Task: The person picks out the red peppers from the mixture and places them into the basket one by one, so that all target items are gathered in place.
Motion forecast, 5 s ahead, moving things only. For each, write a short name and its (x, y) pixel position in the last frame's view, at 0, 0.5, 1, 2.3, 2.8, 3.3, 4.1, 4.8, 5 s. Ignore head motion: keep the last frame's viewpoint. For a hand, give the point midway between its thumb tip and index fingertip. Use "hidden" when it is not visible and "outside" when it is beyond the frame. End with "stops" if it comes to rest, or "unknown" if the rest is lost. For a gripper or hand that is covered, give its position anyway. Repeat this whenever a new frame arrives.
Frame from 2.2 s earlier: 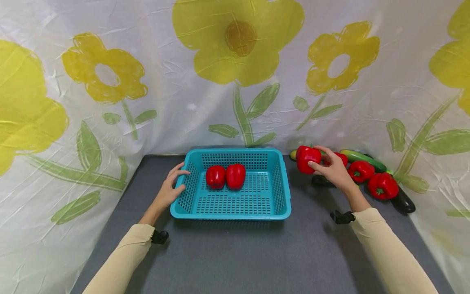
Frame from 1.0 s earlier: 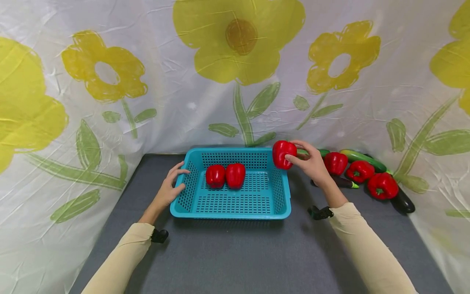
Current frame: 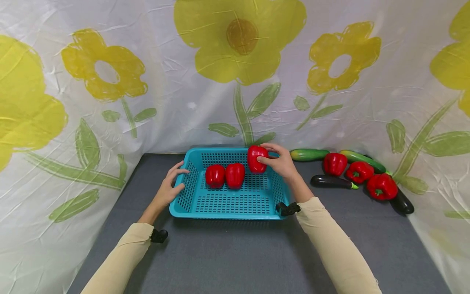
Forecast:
red bell pepper: (257, 159) (253, 164) (254, 167) (257, 177) stops
right hand: (254, 151) (250, 157) (250, 159) (249, 165) (247, 159) (254, 154) (270, 155) (290, 159) (296, 161)

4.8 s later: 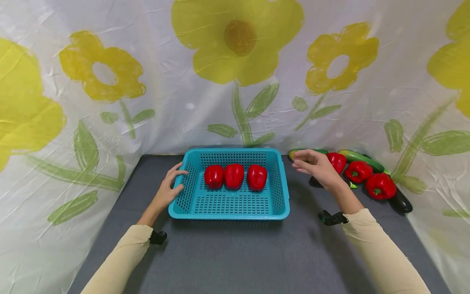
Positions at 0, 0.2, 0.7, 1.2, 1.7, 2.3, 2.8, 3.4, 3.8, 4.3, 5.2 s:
red bell pepper: (336, 163) (336, 163) (336, 163) (336, 163) (336, 163) (333, 164) (331, 165) (331, 162) (331, 158) (329, 156) (323, 161)
right hand: (288, 159) (295, 162) (312, 164) (329, 156) (328, 153) (320, 153) (320, 157) (322, 156) (323, 152) (324, 149) (319, 154)

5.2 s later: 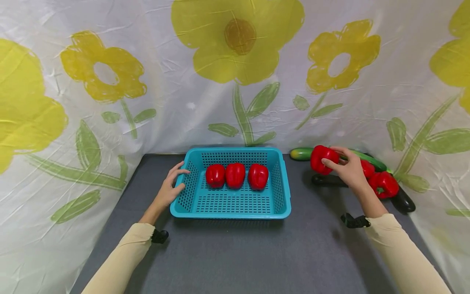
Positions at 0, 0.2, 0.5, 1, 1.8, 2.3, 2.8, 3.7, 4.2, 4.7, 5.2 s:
red bell pepper: (324, 160) (319, 159) (310, 160) (295, 160) (276, 159) (261, 159) (241, 164) (222, 182) (217, 189) (217, 196) (216, 200)
right hand: (320, 153) (316, 153) (307, 153) (292, 154) (274, 154) (258, 154) (240, 159) (221, 175) (218, 182) (216, 188) (216, 194)

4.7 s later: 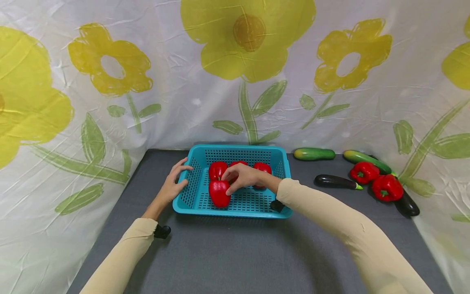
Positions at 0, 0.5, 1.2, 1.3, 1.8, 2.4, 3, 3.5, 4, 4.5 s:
right hand: (219, 186) (219, 191) (219, 193) (219, 193) (221, 189) (241, 169) (273, 159) (296, 163) (324, 170) (351, 166)

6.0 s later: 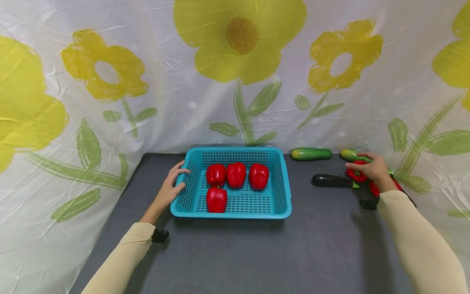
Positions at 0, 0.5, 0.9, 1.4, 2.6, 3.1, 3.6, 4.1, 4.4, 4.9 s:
red bell pepper: (358, 171) (358, 171) (358, 170) (357, 169) (346, 162) (343, 160) (334, 159) (324, 159) (314, 159) (309, 161)
right hand: (344, 159) (345, 158) (345, 162) (345, 161) (337, 157) (332, 159) (326, 158) (318, 157) (310, 156) (302, 156)

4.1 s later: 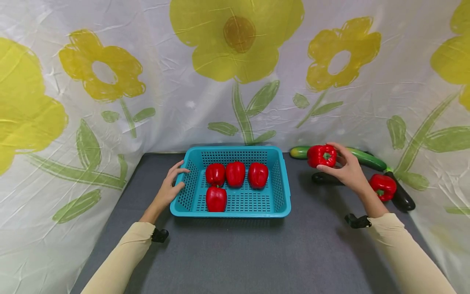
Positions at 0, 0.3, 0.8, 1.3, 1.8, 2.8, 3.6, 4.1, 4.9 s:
red bell pepper: (322, 157) (312, 158) (307, 159) (298, 156) (288, 158) (262, 167) (250, 178) (244, 183) (239, 191)
right hand: (317, 155) (309, 154) (301, 155) (293, 154) (285, 152) (259, 159) (243, 169) (238, 175) (234, 182)

